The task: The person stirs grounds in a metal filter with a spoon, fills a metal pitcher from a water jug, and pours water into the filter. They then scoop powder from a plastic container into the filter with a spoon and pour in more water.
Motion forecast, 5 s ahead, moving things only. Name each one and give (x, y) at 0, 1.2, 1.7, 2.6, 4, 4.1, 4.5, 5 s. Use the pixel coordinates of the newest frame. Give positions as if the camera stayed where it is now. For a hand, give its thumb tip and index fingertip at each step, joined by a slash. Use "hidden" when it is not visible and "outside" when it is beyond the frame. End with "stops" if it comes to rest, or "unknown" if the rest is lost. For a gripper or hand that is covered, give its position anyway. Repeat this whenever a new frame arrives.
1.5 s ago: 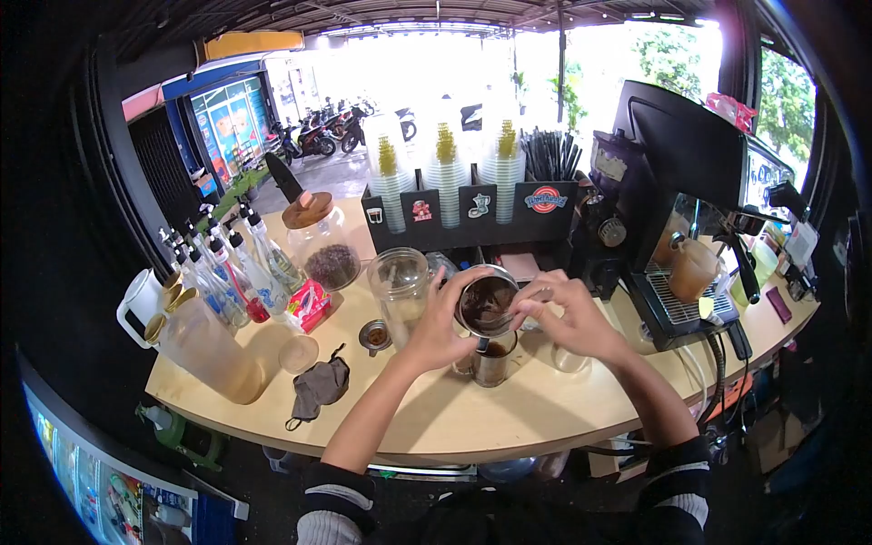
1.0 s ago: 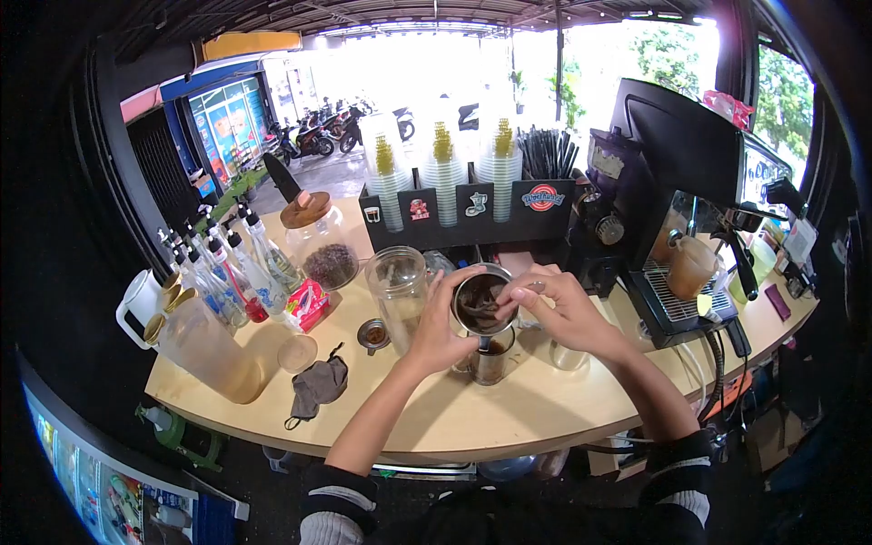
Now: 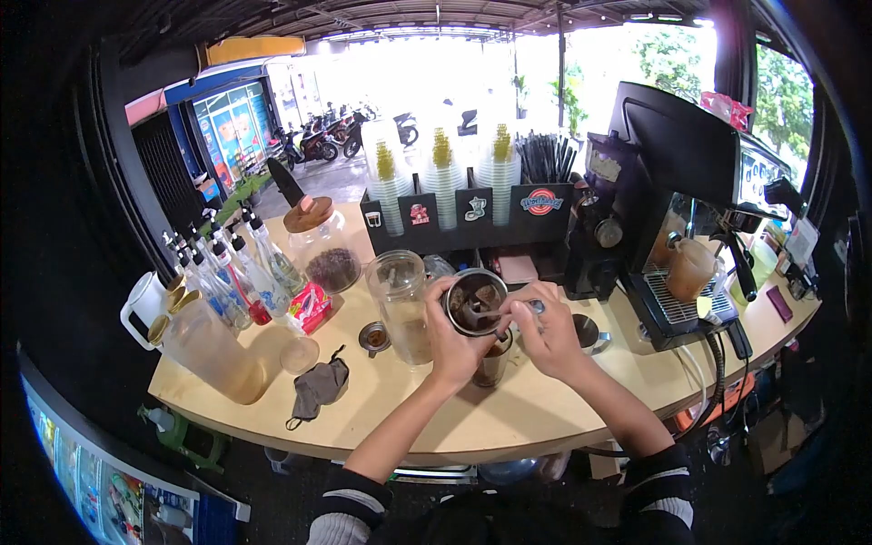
metal coffee filter: (477, 302) (480, 301) (486, 308) (485, 319) (494, 303) (490, 302) (483, 300) (486, 293)
metal spoon: (500, 312) (506, 314) (514, 298) (501, 308) (502, 311) (499, 315) (500, 307) (505, 296)
left hand: (504, 323)/(452, 283) (487, 329)/(463, 275) (484, 339)/(481, 277) (483, 346)/(474, 286) (491, 338)/(487, 275) (490, 337)/(484, 274) (482, 334)/(474, 273) (486, 328)/(472, 269)
right hand: (514, 307)/(507, 306) (526, 311)/(514, 319) (520, 290)/(520, 296) (506, 302)/(504, 316) (514, 339)/(507, 323) (509, 341)/(505, 323) (514, 326)/(508, 318) (525, 315)/(512, 308)

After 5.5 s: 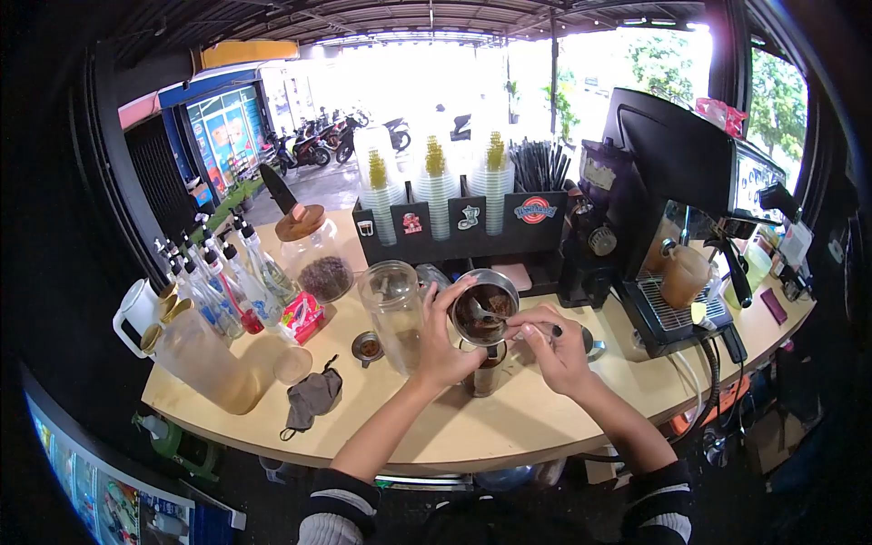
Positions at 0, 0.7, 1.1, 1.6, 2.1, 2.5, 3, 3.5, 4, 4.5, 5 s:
metal coffee filter: (484, 309) (485, 308) (483, 317) (481, 337) stops
metal spoon: (499, 317) (513, 316) (513, 309) (504, 317) (496, 315) (476, 302) (458, 311) (451, 313) (449, 315) (446, 317) (436, 306)
small steel pitcher: (585, 342) (585, 342) (585, 342) (585, 342) (585, 342) (585, 342) (565, 339) (528, 283) (501, 278) stops
left hand: (484, 341)/(465, 283) (479, 338)/(471, 281) (478, 348)/(474, 286) (489, 363)/(476, 306) (485, 337)/(483, 317) (475, 310)/(474, 305) (440, 302)/(447, 305) (429, 306)/(440, 308) (430, 308)/(441, 311) (429, 312)/(437, 313) (414, 303)/(424, 302)
right hand: (525, 331)/(510, 326) (529, 315)/(518, 316) (526, 295)/(517, 303) (514, 301)/(511, 311) (491, 318)/(490, 308) (594, 337)/(596, 330) (599, 333)/(600, 348) (567, 272)/(575, 280) (537, 268)/(554, 272) (532, 272)/(549, 274) (540, 269)/(554, 270)

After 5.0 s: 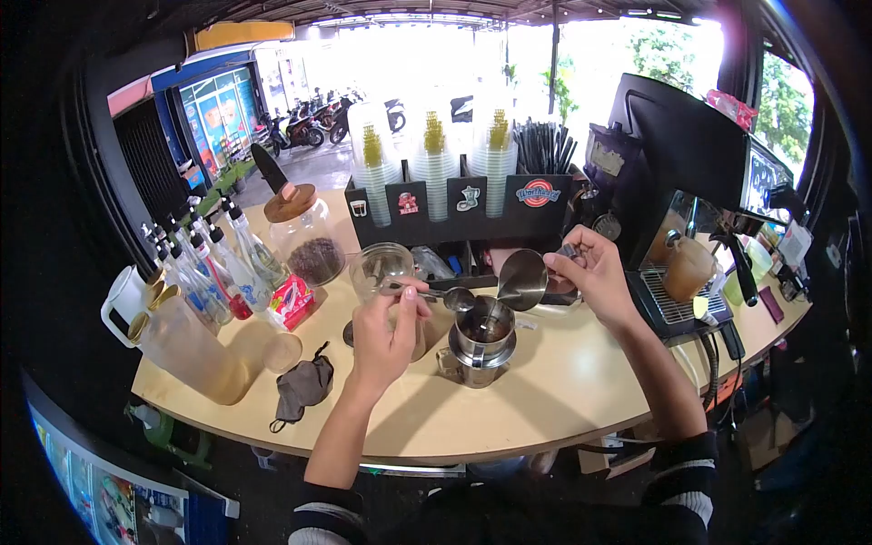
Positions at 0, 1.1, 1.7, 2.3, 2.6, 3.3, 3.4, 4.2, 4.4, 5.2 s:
metal spoon: (435, 294) (427, 305) (444, 311) (483, 337) (521, 350) (499, 326) (503, 331) (506, 322) stops
small steel pitcher: (530, 279) (530, 273) (571, 328) (572, 372) stops
left hand: (411, 290)/(422, 289) (402, 301)/(414, 301) (419, 314)/(433, 308) (472, 337)/(478, 328) (511, 350)/(520, 338) (480, 351)/(478, 366) (479, 349)/(481, 367) (469, 345)/(478, 363) stops
right hand: (548, 256)/(563, 258) (544, 253)/(565, 256) (594, 305)/(602, 310) (595, 343)/(595, 344) (550, 365)/(557, 316) (514, 322)/(509, 314) (515, 326)/(509, 318) (515, 313)/(510, 310) (511, 320)/(506, 317) (522, 313)/(515, 310)

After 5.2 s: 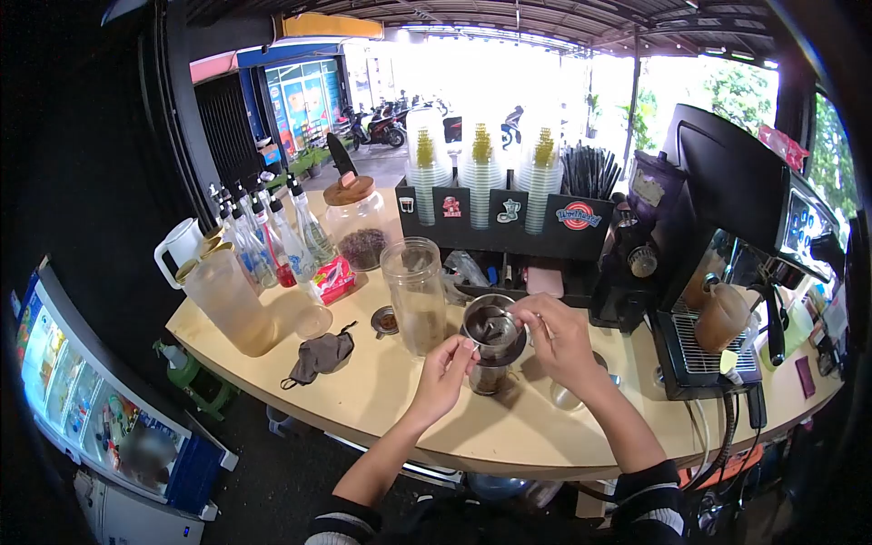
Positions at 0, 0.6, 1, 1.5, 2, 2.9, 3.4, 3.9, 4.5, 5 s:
metal coffee filter: (493, 330) (492, 314) (495, 312) (500, 314) (494, 302) (495, 303) (498, 307) (491, 315) (489, 316) (481, 297)
metal spoon: (501, 322) (507, 310) (510, 319) (515, 334) (508, 328) (512, 315) (523, 314) (517, 333) (514, 334) (492, 306)
left hand: (471, 341)/(477, 360) (469, 342)/(473, 356) (469, 345)/(475, 356) (469, 342)/(473, 353) (461, 330)/(463, 339) (466, 329)/(468, 335) (471, 332)/(470, 334) (464, 343)/(464, 342) (463, 345)/(463, 343) (449, 323)/(449, 322)
right hand: (520, 318)/(515, 315) (530, 308)/(523, 304) (521, 334)/(518, 328) (526, 344)/(521, 337) (528, 336)/(519, 331) (526, 304)/(516, 307) (523, 299)/(522, 300) (510, 330)/(520, 325) (507, 327)/(512, 326) (512, 295)/(504, 307)

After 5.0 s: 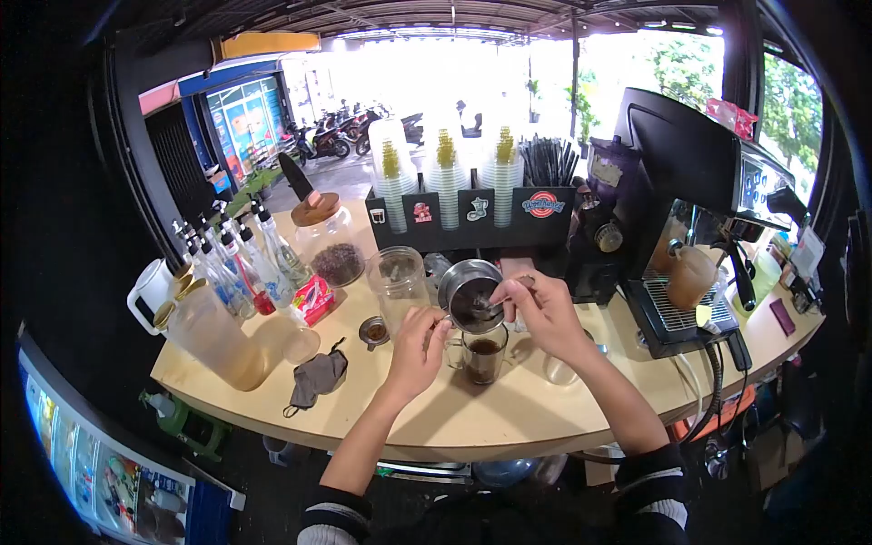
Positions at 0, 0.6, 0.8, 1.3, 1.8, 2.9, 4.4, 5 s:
metal spoon: (496, 301) (549, 335) (539, 364) (520, 371) (525, 382) stops
small steel pitcher: (563, 365) (563, 365) (563, 365) (563, 365) (563, 365) (540, 284) (515, 251) (565, 306)
left hand: (447, 323)/(446, 323) (446, 308)/(453, 313) (444, 306)/(454, 314) (446, 305)/(456, 315) (451, 322)/(461, 328) (459, 330)/(461, 328) (455, 326)/(466, 331) (444, 316)/(457, 324)
right hand: (506, 288)/(498, 300) (581, 342)/(572, 346) (552, 377)/(547, 376) (533, 399)/(526, 390) (608, 345)/(605, 345) (562, 269)/(578, 273) (532, 236)/(554, 240) (590, 285)/(599, 297)

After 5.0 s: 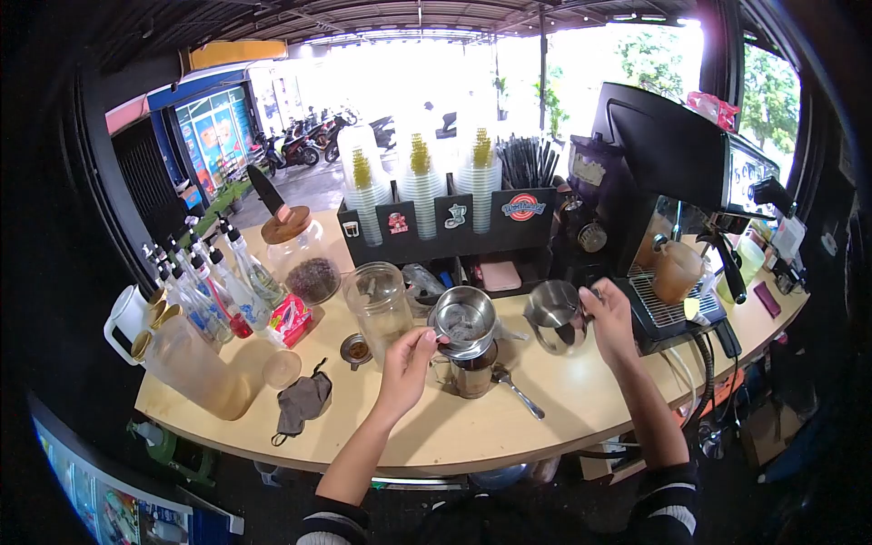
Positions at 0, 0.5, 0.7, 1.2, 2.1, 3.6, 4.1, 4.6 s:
small steel pitcher: (556, 315) (563, 348) stops
tall clear plastic container: (379, 308) (379, 308) (379, 308) (379, 308) (375, 317) (342, 365) stops
left hand: (430, 335)/(444, 342) (436, 339)/(450, 347) (435, 340)/(449, 349) (435, 341)/(445, 348) (410, 364)/(374, 321) (374, 360)/(318, 333) stops
right hand: (580, 291)/(590, 303) (590, 332)/(596, 343) (590, 336)/(594, 346) (595, 339)/(596, 344) (595, 342)/(599, 340) (354, 372)/(348, 342) (353, 386)/(348, 362) (354, 402)/(348, 387)

